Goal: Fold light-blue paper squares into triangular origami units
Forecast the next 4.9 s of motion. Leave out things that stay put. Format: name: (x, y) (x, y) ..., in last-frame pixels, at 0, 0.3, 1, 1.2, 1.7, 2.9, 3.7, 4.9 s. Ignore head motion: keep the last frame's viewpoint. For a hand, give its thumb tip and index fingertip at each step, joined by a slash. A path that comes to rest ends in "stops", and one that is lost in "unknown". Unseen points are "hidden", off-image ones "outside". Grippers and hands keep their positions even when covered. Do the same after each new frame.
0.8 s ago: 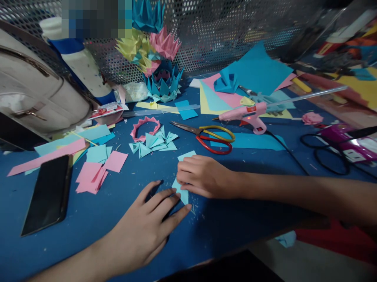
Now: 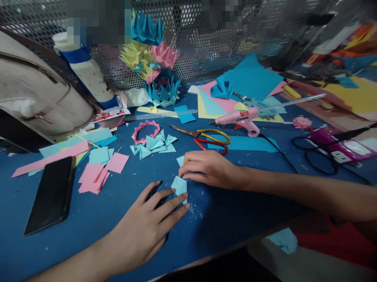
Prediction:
left hand: (166, 222)/(191, 207) (166, 222)/(191, 206) (169, 224)/(190, 207) (169, 223)/(189, 205) (170, 218)/(187, 198) (171, 219)/(187, 198) (172, 219)/(186, 199) (175, 227)/(191, 202)
right hand: (185, 178)/(184, 179) (203, 198)/(189, 192) (200, 199)/(187, 192) (200, 206)/(187, 198) (200, 210)/(187, 203) (200, 212)/(188, 204) (201, 214)/(188, 207) (203, 214)/(189, 208)

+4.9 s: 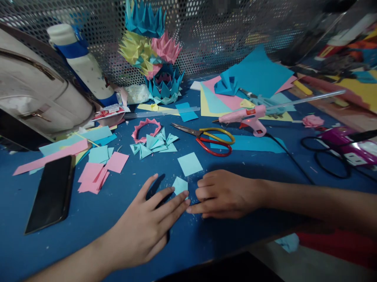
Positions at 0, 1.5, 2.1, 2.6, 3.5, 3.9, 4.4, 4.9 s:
right hand: (204, 218)/(189, 211) (202, 194)/(187, 186) (186, 182)/(178, 178) (179, 175)/(173, 179) (182, 186)/(179, 185) (185, 188)/(177, 188) (185, 191)/(177, 190) (189, 183)/(182, 182)

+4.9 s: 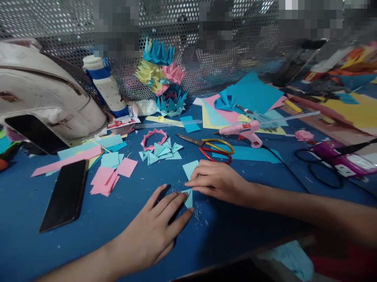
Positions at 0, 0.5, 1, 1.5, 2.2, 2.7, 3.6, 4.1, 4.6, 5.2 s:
left hand: (176, 232)/(194, 211) (180, 234)/(194, 210) (182, 235)/(195, 210) (181, 235)/(195, 211) (177, 228)/(193, 206) (181, 228)/(195, 208) (179, 222)/(198, 205) (181, 223)/(197, 205) (181, 224)/(199, 207) (185, 229)/(197, 209)
right hand: (194, 188)/(187, 187) (200, 195)/(193, 192) (192, 202)/(180, 192) (196, 196)/(193, 195) (191, 195)/(190, 191) (198, 196)/(196, 197) (193, 190)/(195, 192) stops

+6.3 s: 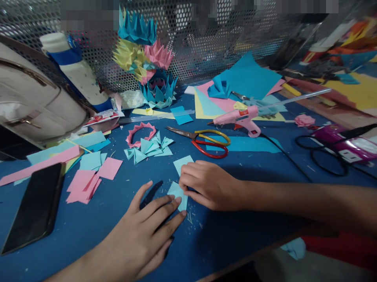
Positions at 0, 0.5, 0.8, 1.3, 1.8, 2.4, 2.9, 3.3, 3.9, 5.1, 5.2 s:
left hand: (171, 232)/(187, 214) (174, 239)/(187, 217) (172, 239)/(189, 219) (172, 236)/(187, 217) (173, 235)/(190, 212) (173, 233)/(191, 210) (171, 232)/(190, 210) (173, 234)/(189, 210) (170, 231)/(187, 209) (172, 234)/(186, 215) (171, 230)/(186, 213)
right hand: (186, 191)/(187, 192) (186, 191)/(187, 192) (186, 190)/(187, 192) (185, 191)/(187, 191) (185, 190)/(187, 192) (192, 202)/(189, 201) (195, 195)/(185, 193) (194, 193)/(184, 193) (181, 197)/(181, 195) (183, 199)/(181, 191) (183, 199)/(181, 191)

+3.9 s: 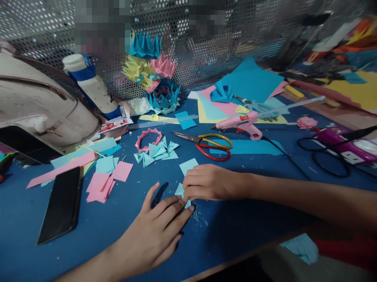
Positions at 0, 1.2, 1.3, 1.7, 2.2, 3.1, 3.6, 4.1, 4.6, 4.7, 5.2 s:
light-blue folded origami paper: (184, 196) (184, 195) (184, 196) (187, 200) (191, 204) stops
left hand: (178, 227)/(194, 209) (180, 230)/(193, 214) (179, 227)/(192, 212) (180, 197)/(188, 195) (190, 196)/(184, 202) (184, 213)/(192, 207) (184, 216)/(192, 207) (185, 215)/(195, 206) (187, 219)/(197, 212) (186, 221)/(197, 213) (190, 231)/(199, 219)
right hand: (188, 197)/(187, 196) (189, 199)/(187, 192) (189, 199)/(187, 192) (195, 195)/(193, 195) (197, 194)/(193, 194) (195, 193)/(193, 194) (189, 196)/(188, 192) (191, 193)/(189, 193) (197, 206)/(192, 201) (197, 208)/(193, 203) (189, 199)/(188, 197)

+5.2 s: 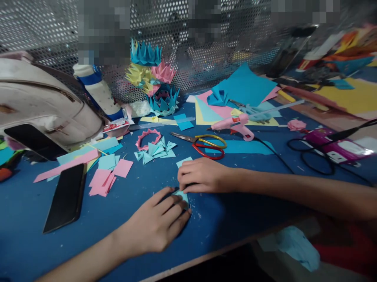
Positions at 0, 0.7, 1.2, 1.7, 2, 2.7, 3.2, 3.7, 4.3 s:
left hand: (183, 219)/(192, 211) (181, 220)/(191, 213) (177, 235)/(190, 213) (191, 246)/(190, 203) (189, 242)/(191, 202) (186, 238)/(188, 199) (188, 252)/(187, 198) stops
right hand: (184, 193)/(183, 191) (184, 199)/(174, 195) (183, 188)/(188, 186) (187, 186)/(195, 187) (188, 186)/(192, 187) (187, 185)/(188, 186) (189, 187)/(193, 188) (194, 185)/(190, 189) (196, 189)/(188, 190)

